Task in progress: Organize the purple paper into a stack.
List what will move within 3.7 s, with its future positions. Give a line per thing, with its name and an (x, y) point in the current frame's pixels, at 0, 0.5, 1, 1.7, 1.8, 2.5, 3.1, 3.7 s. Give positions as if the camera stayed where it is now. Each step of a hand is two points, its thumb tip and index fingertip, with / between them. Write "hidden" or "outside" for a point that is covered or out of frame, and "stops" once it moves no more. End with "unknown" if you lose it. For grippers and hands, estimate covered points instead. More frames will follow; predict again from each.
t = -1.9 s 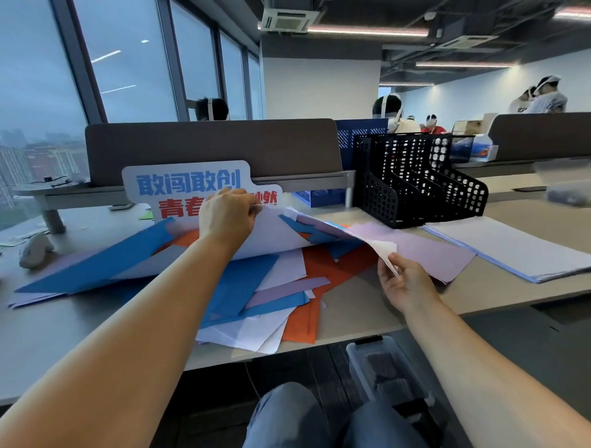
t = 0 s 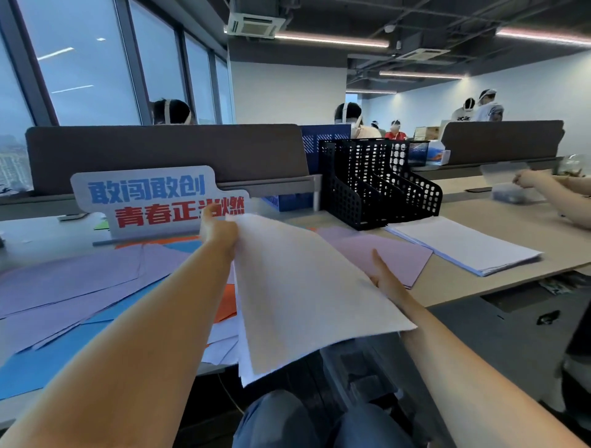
stack of white paper: (305, 291) (299, 306) (301, 298) (314, 249) (310, 255) (312, 253) (305, 251) (325, 256)
white paper sheet: hidden hidden hidden (223, 333) (223, 333) (241, 336) (238, 310) (217, 253)
left hand: (230, 221)/(220, 208) (259, 282)/(265, 267) (259, 269)/(253, 253) (219, 304)/(222, 293) (232, 331)/(236, 308) (243, 338)/(246, 307) (237, 306)/(231, 310) (218, 214)/(216, 207)
right hand: (369, 253)/(343, 267) (341, 270)/(338, 280) (337, 286)/(338, 287) (331, 277)/(330, 273) (325, 278)/(327, 267) (324, 277)/(320, 268) (322, 276)/(315, 268) (327, 274)/(322, 265)

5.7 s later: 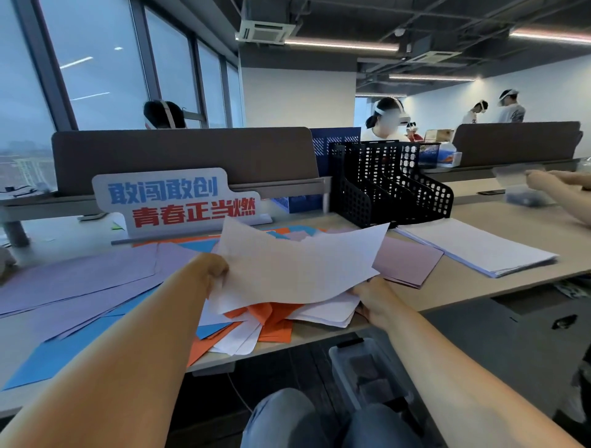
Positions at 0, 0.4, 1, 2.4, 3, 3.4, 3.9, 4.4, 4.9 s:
stack of white paper: (328, 291) (314, 276) (271, 267) (306, 255) (304, 254) (308, 244) (318, 240) (312, 256) (314, 268)
orange paper sheet: (268, 312) (210, 302) (111, 285) (123, 283) stops
white paper sheet: (286, 268) (243, 266) (174, 264) hidden hidden hidden hidden hidden hidden
white paper sheet: (212, 314) (212, 314) (212, 314) (212, 314) (247, 310) (236, 272) (216, 239) (207, 236) (156, 206)
right hand: (341, 284)/(341, 270) (344, 291)/(341, 276) (305, 284)/(300, 272) (325, 275)/(323, 263) (326, 274)/(325, 265) (327, 273)/(323, 263) (331, 276)/(327, 264) (332, 284)/(322, 274) (340, 289)/(337, 287)

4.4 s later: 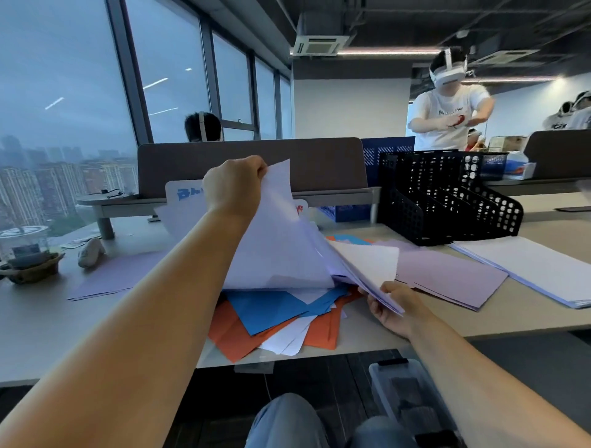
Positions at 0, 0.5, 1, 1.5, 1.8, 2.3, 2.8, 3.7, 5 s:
stack of white paper: (360, 266) (363, 278) (341, 294) (350, 297) (350, 298) (342, 298) (319, 255) (172, 296) (172, 296)
white paper sheet: (268, 240) (227, 212) (300, 175) (350, 274) hidden hidden hidden hidden hidden
small bunch of white sheets: (289, 337) (289, 337) (289, 337) (289, 337) (289, 337) (289, 337) (289, 337) (285, 338) (264, 259)
left hand: (255, 158)/(257, 157) (279, 173)/(279, 147) (323, 168)/(349, 137) (343, 283)/(351, 285) (349, 308)/(362, 295) (329, 334)/(320, 292) (291, 297)/(298, 259) (267, 346)/(267, 302) (235, 297)/(224, 268)
right hand: (379, 296)/(369, 285) (387, 302)/(385, 300) (388, 306)/(392, 301) (386, 298)/(374, 293) (378, 282)/(371, 290) (375, 307)/(374, 299) (349, 275)/(346, 264) (285, 357)/(272, 327) (306, 218)/(309, 226)

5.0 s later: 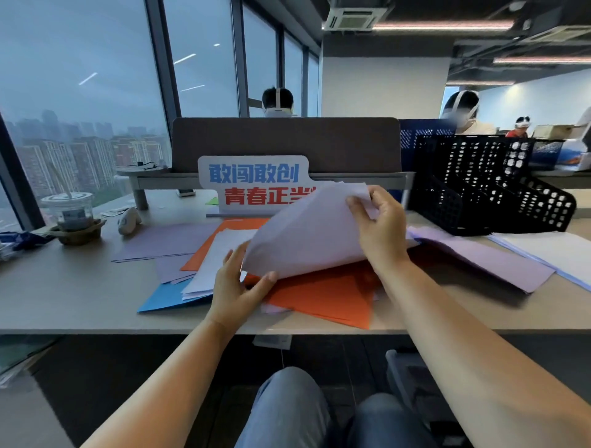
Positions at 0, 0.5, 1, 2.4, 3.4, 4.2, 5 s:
stack of white paper: (222, 261) (222, 261) (222, 261) (249, 250) (250, 253) (250, 246) (509, 224)
small bunch of white sheets: (309, 233) (303, 199) (262, 246) (251, 256) hidden hidden hidden
left hand: (276, 269)/(265, 241) (272, 225)/(264, 218) (229, 236)/(226, 233) (217, 255)/(205, 261) (215, 259)/(206, 259) (217, 253)/(208, 247) (476, 236)/(463, 221)
right hand: (349, 195)/(353, 203) (353, 127)/(353, 130) (286, 224)/(299, 220) (293, 251)/(297, 252) (297, 258)/(310, 258) (298, 243)/(297, 243) (548, 260)/(557, 254)

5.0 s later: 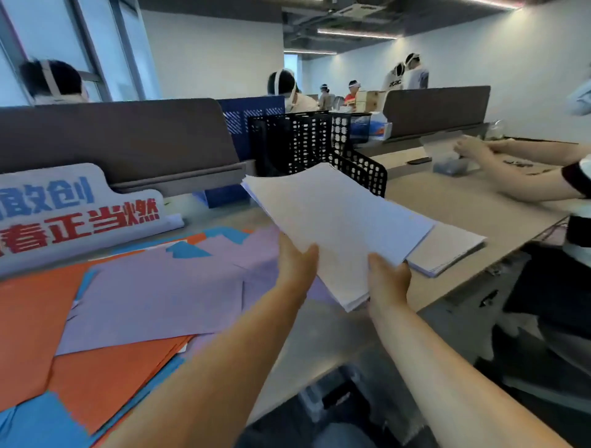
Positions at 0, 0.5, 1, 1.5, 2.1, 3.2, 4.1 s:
stack of white paper: (337, 226) (420, 228) (409, 229) (398, 234) stops
stack of purple paper: (268, 259) (268, 259) (268, 259) (317, 258) (306, 262) (166, 293) (194, 286)
left hand: (310, 245)/(297, 228) (388, 237)/(375, 225) (381, 246)/(375, 246) (365, 293)/(335, 255) (297, 292)/(297, 270) (172, 337)/(170, 296) (163, 320)/(179, 306)
right hand: (374, 256)/(379, 246) (461, 248)/(469, 246) (451, 245)/(468, 240) (390, 256)/(397, 241) (352, 281)/(341, 270) (230, 310)/(222, 288) (252, 280)/(260, 246)

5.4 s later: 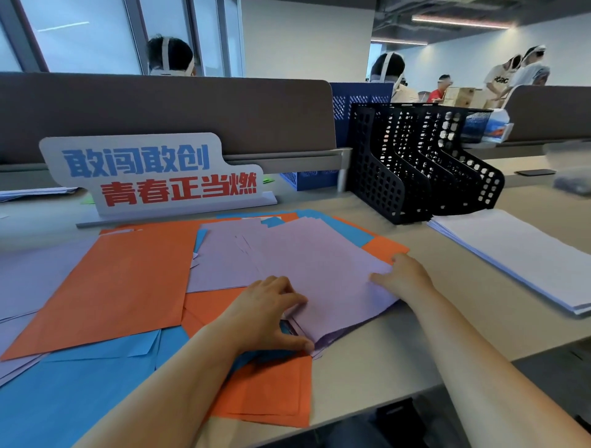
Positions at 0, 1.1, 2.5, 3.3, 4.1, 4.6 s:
stack of purple paper: (319, 274) (347, 251) (300, 303) (289, 306) (337, 293) (483, 263)
left hand: (318, 352)/(311, 296) (314, 333)/(298, 269) (248, 266)/(252, 268) (244, 268)/(247, 265) (293, 275)/(300, 262) (431, 260)/(438, 246)
right hand: (369, 275)/(389, 264) (391, 271)/(387, 259) (367, 278)/(371, 273) (331, 268)/(342, 254) (389, 295)/(383, 287) (543, 295)/(545, 283)

